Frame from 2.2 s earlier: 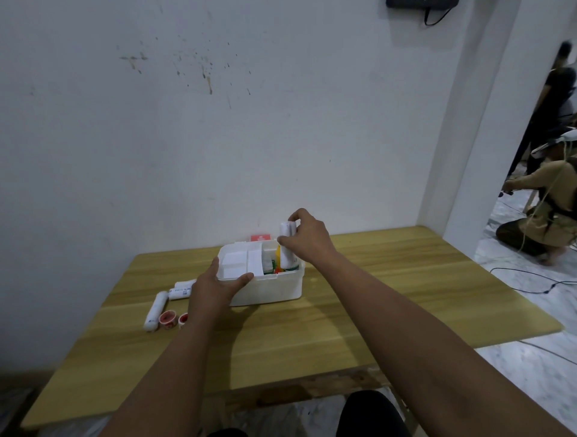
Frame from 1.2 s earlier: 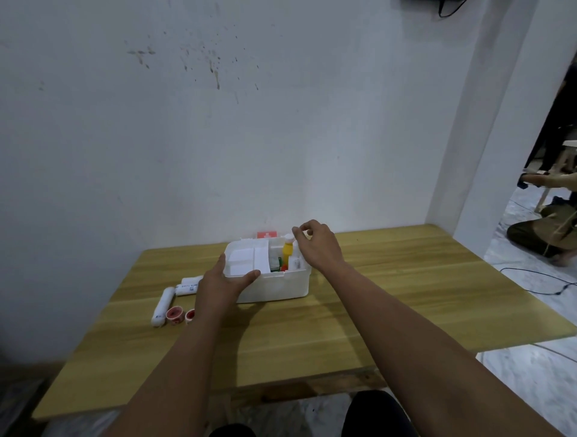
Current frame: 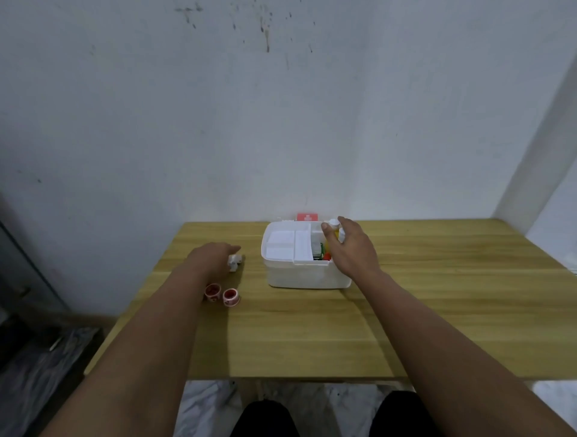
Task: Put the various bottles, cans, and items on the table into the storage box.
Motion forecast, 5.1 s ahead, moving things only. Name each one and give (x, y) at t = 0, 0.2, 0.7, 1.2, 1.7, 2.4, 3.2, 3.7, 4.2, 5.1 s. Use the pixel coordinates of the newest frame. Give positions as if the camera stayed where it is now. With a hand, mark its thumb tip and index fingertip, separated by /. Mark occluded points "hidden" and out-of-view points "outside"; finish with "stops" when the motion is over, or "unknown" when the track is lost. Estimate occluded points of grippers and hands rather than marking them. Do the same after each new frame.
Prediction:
small labeled gauze rolls: (234, 261) (236, 262) (239, 226) (286, 234) stops
long white bandage roll: (203, 282) (203, 282) (203, 282) hidden hidden (202, 281) (297, 239) (301, 244) stops
pair of red and white tape rolls: (222, 295) (222, 295) (222, 295) (222, 295) (222, 295) (222, 295) (222, 295) (222, 295) (222, 295) (241, 294)
left hand: (229, 264)/(238, 244) (234, 264)/(241, 252) (248, 234)/(239, 216) (285, 239)/(281, 232) (276, 225)/(280, 219) (206, 265)/(198, 278) (303, 229)/(294, 225) (300, 230)/(291, 235) (236, 227)/(236, 225) (250, 285)/(234, 288)

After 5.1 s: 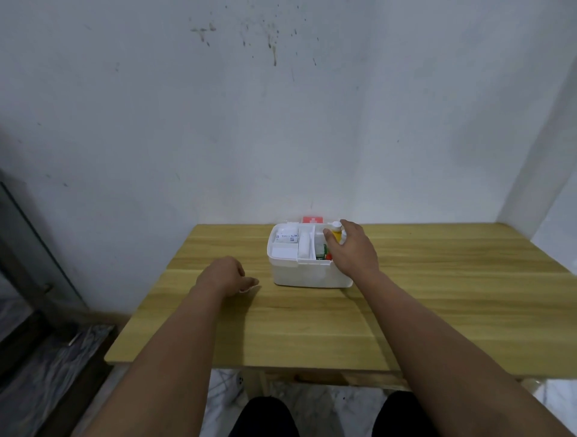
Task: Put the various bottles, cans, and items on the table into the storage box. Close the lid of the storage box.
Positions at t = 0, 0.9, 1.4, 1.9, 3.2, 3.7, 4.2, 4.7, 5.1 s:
pair of red and white tape rolls: (247, 287) (246, 277) (292, 228) (298, 247) hidden hidden (283, 251) stops
clear box lid with red latch and handle: (312, 221) (312, 221) (312, 221) (312, 221) (312, 221) (312, 221) (312, 221) (311, 221) (310, 209)
left hand: (256, 283)/(241, 285) (247, 279)/(246, 271) (294, 234)/(296, 225) (293, 246)/(287, 247) (294, 243)/(288, 245) (288, 247)/(286, 249) (274, 219)/(270, 220) (282, 214)/(279, 230) (282, 198)/(279, 218)
right hand: (329, 230)/(342, 220) (329, 230)/(341, 221) (329, 230)/(341, 221) (329, 229)/(342, 220) (329, 230)/(342, 221) (329, 230)/(342, 220) (341, 208)/(351, 214) (344, 217)/(348, 228) (341, 201)/(343, 214)

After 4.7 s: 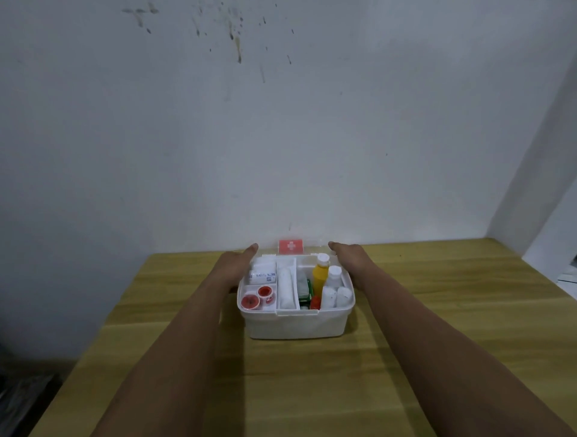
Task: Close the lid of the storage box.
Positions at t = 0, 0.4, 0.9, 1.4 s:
clear box lid with red latch and handle: (290, 250) (290, 237) (292, 222) (297, 274)
left hand: (255, 244)/(252, 262) (255, 225)/(252, 247) (250, 200)/(243, 217) (253, 259)/(240, 261)
right hand: (329, 244)/(333, 255) (325, 227)/(328, 240) (337, 194)/(340, 227) (333, 257)/(341, 271)

